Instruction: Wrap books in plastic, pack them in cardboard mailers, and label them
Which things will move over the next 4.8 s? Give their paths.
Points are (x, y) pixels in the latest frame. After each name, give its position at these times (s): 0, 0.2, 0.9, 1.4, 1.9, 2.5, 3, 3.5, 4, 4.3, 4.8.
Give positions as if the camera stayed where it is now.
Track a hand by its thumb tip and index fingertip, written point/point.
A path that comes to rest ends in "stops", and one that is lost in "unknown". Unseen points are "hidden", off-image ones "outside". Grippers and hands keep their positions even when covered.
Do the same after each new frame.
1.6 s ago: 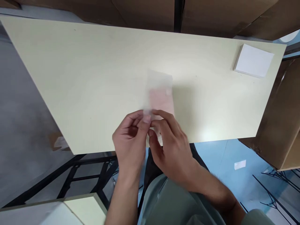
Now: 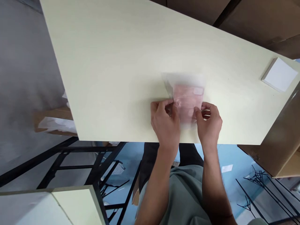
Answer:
pink book in translucent plastic bag: (187, 101) (187, 101) (84, 29) (91, 23) (99, 38) stops
left hand: (174, 104)/(173, 102) (172, 106)/(175, 103) (56, 35)/(71, 32) (68, 38)/(79, 27) outside outside outside outside unknown
right hand: (197, 108)/(199, 106) (196, 107)/(199, 107) (98, 49)/(112, 46) (109, 52)/(121, 40) outside outside unknown

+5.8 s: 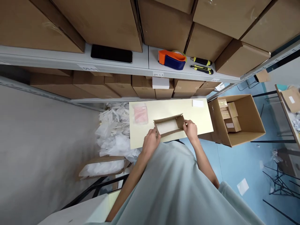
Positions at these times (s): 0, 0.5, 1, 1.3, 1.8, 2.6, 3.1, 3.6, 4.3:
small cardboard box with white label: (169, 126) (176, 120) (177, 120) (175, 120) (175, 119) (170, 122) (171, 120) (169, 116) (169, 116)
orange and blue tape dispenser: (172, 59) (172, 59) (172, 59) (172, 59) (172, 59) (172, 59) (172, 59) (169, 57) (173, 100)
left hand: (161, 135)/(160, 133) (177, 127)/(174, 123) (170, 121)/(168, 114) (170, 120)/(168, 118) (166, 117)/(163, 113) (161, 120)/(159, 118) (162, 119)/(159, 116) (171, 64)/(171, 66) (170, 109)/(169, 108)
right hand: (184, 123)/(182, 122) (184, 126)/(182, 120) (188, 118)/(186, 112) (187, 120)/(185, 117) (185, 118)/(185, 116) (181, 120)/(181, 119) (183, 117)/(181, 116) (174, 64)/(174, 58) (172, 107)/(170, 103)

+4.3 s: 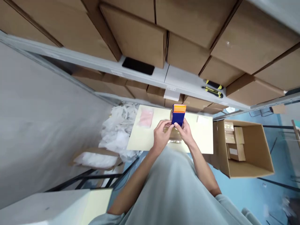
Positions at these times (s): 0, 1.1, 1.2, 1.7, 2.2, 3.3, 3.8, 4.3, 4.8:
orange and blue tape dispenser: (178, 116) (177, 135) (178, 136) (183, 142) (173, 130) (173, 130) (203, 133) (196, 135) (198, 136)
left hand: (172, 124)/(172, 122) (173, 131)/(176, 133) (174, 133)/(178, 136) (162, 134)/(161, 134) (158, 129)/(158, 130) (164, 128)/(164, 128) (166, 129)/(163, 129) stops
right hand: (175, 123)/(175, 119) (176, 144)/(177, 141) (177, 145)/(178, 143) (185, 147)/(187, 145) (174, 134)/(177, 134) (172, 134)/(176, 135) (204, 136)/(208, 138) (198, 139)/(199, 140) (196, 139)/(196, 138)

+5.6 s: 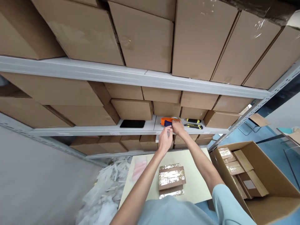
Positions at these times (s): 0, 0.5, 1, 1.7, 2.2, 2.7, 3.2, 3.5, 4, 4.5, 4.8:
small cardboard box with white label: (172, 179) (172, 179) (175, 176) (176, 165) (175, 173) (173, 168) (173, 170) (176, 171) (177, 171) (172, 171) (170, 172)
left hand: (171, 130)/(172, 131) (156, 174)/(158, 173) (174, 176)/(166, 176) (163, 183)/(163, 177) (162, 179)/(162, 174) (158, 176)/(159, 176) (173, 179)/(177, 173) (168, 183)/(165, 173) (168, 184)/(164, 168) (155, 184)/(152, 173) (135, 177)/(133, 174)
right hand: (172, 126)/(172, 122) (185, 160)/(185, 153) (181, 172)/(188, 165) (189, 174)/(190, 170) (186, 171)/(187, 170) (189, 171)/(187, 171) (178, 177)/(175, 175) (183, 178)/(185, 170) (186, 180)/(188, 169) (170, 177)/(173, 166) (140, 178)/(147, 170)

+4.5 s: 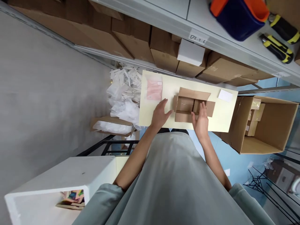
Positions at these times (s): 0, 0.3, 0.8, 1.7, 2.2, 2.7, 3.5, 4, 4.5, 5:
pink book in translucent plastic bag: (154, 89) (154, 88) (152, 90) (199, 104) (191, 107) (196, 101) (196, 101) hidden hidden hidden
small cardboard box with white label: (192, 106) (190, 106) (190, 106) (190, 106) (190, 106) (190, 106) (190, 102) (187, 107) (190, 106) (185, 104)
left hand: (170, 110)/(167, 98) (145, 93)/(142, 89) (145, 94)/(145, 93) (188, 102)/(196, 102) (183, 106)/(189, 105) (181, 104)/(181, 98) (185, 106)/(175, 86) (179, 105)/(178, 104) (186, 97)/(187, 98) (262, 12)/(259, 22)
right hand: (191, 113)/(197, 102) (152, 97)/(159, 91) (155, 95)/(156, 93) (205, 108)/(203, 99) (194, 106)/(191, 108) (206, 106)/(204, 102) (201, 103)/(211, 90) (203, 107)/(200, 106) (208, 100)/(205, 101) (238, 24)/(246, 13)

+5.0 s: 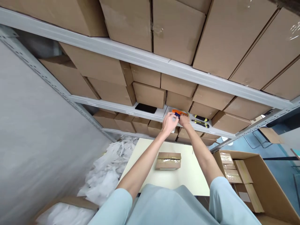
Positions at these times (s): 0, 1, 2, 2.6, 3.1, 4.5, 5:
orange and blue tape dispenser: (179, 115) (169, 153) (172, 168) (175, 160) (173, 160) (194, 160) (187, 164)
left hand: (176, 117)/(177, 118) (158, 158)/(158, 154) (153, 154)/(153, 155) (152, 159)/(152, 161) (155, 161)/(156, 163) (162, 158)/(157, 160) (162, 159)/(158, 160)
right hand: (179, 118)/(181, 115) (162, 158)/(162, 155) (169, 173)/(173, 172) (169, 159)/(175, 161) (166, 159)/(171, 161) (195, 162)/(198, 162) (188, 167)/(189, 166)

